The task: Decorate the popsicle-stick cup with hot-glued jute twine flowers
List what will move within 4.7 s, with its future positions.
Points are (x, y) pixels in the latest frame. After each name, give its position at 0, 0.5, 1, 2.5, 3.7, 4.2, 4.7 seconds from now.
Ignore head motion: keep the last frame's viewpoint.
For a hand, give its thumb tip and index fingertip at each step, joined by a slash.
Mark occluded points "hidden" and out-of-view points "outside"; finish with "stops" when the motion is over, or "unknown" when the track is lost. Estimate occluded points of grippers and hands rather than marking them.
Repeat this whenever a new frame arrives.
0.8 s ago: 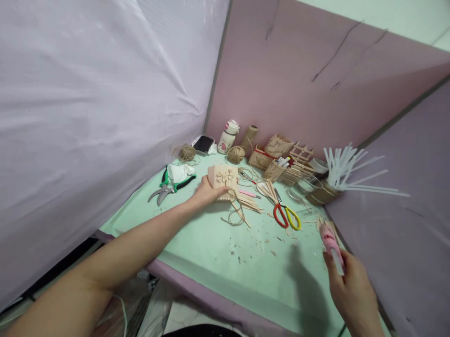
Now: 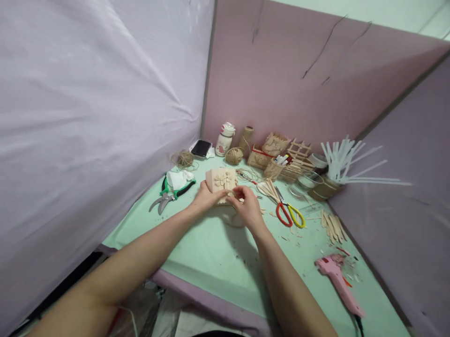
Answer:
right hand: (228, 195)/(233, 192) (234, 193)/(235, 195) (233, 194)/(232, 196) (230, 198)/(226, 188) (268, 218)/(265, 221) (257, 224)/(254, 226) (264, 207)/(260, 207)

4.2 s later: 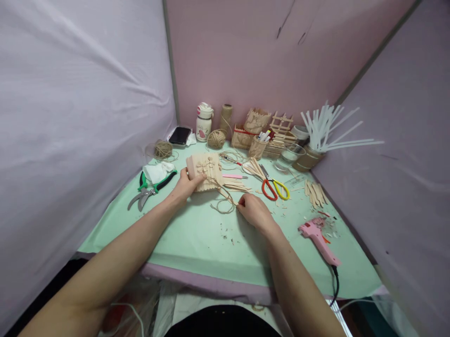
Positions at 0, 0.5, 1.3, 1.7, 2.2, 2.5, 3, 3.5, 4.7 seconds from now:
thin wooden stick: hidden (236, 187) (220, 181) (218, 181) (217, 182) (217, 183) (215, 184) stops
right hand: (243, 205)/(240, 207) (248, 187)/(245, 188) (232, 187)/(229, 191) (230, 187)/(227, 191) (228, 190)/(225, 194) (226, 194)/(224, 198) (224, 194)/(223, 198) (224, 198)/(224, 204) (223, 199)/(223, 205)

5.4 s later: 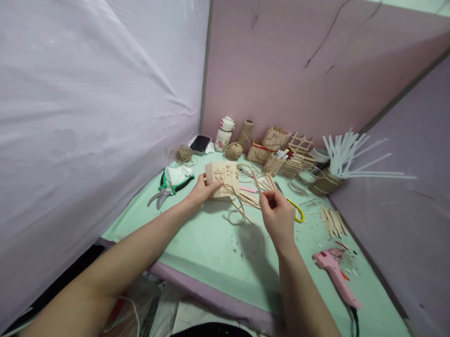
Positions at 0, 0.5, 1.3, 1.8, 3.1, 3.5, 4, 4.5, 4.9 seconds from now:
left hand: (223, 180)/(212, 175) (221, 178)/(219, 174) (226, 182)/(219, 176) (226, 184)/(220, 175) (228, 188)/(220, 175) (227, 186)/(220, 174) (228, 188)/(219, 174) (227, 188)/(218, 174) (227, 185)/(222, 175)
right hand: (262, 196)/(260, 199) (253, 191)/(251, 186) (238, 188)/(240, 188) (241, 187)/(241, 188) (245, 188)/(240, 179) (241, 189)/(236, 178) stops

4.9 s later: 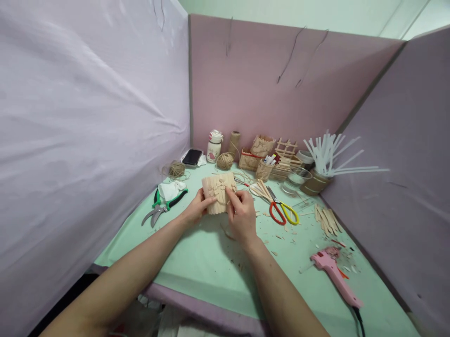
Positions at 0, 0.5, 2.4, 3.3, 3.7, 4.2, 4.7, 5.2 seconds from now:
left hand: (218, 196)/(214, 186) (218, 197)/(214, 185) (219, 197)/(215, 187) (217, 194)/(213, 185) (213, 189)/(210, 184) (213, 189)/(210, 185) (215, 197)/(208, 183) (212, 204)/(210, 183)
right hand: (232, 200)/(225, 187) (233, 200)/(224, 186) (239, 195)/(238, 198) (240, 193)/(240, 191) (242, 191)/(237, 194) (230, 197)/(225, 195) (230, 201)/(229, 202) (228, 207)/(227, 206)

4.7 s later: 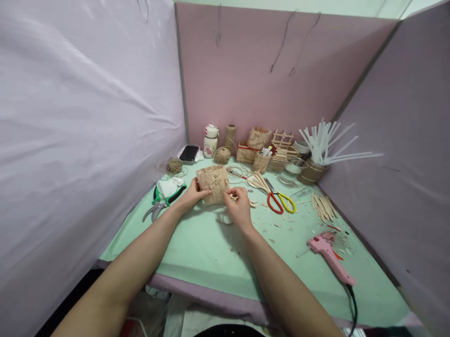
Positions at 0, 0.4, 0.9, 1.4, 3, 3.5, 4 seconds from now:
left hand: (212, 191)/(205, 177) (210, 198)/(207, 177) (213, 206)/(206, 180) (214, 192)/(211, 180) unknown
right hand: (227, 194)/(226, 195) (225, 200)/(224, 199) (226, 200)/(225, 201) (227, 194)/(227, 196) (231, 195)/(231, 197) (229, 193)/(232, 189) (213, 210)/(223, 191)

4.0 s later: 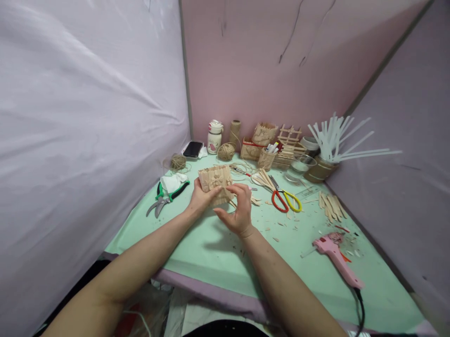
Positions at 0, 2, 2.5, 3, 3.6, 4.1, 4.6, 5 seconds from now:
popsicle-stick cup: (215, 183) hidden (218, 185) (211, 180) (203, 174) (206, 176) (212, 182) (217, 186)
pink hot glue gun: (335, 256) (335, 256) (335, 256) (335, 256) (335, 256) (334, 250) (295, 229) (256, 208)
length of jute twine: (226, 202) (227, 210) (226, 210) (228, 212) (227, 204) (227, 207) (228, 209) (231, 213)
right hand: (215, 207)/(226, 188) (228, 191)/(228, 194) (228, 191)/(227, 193) (231, 191)/(230, 195) (273, 203)/(270, 206) (325, 257)/(343, 265) unknown

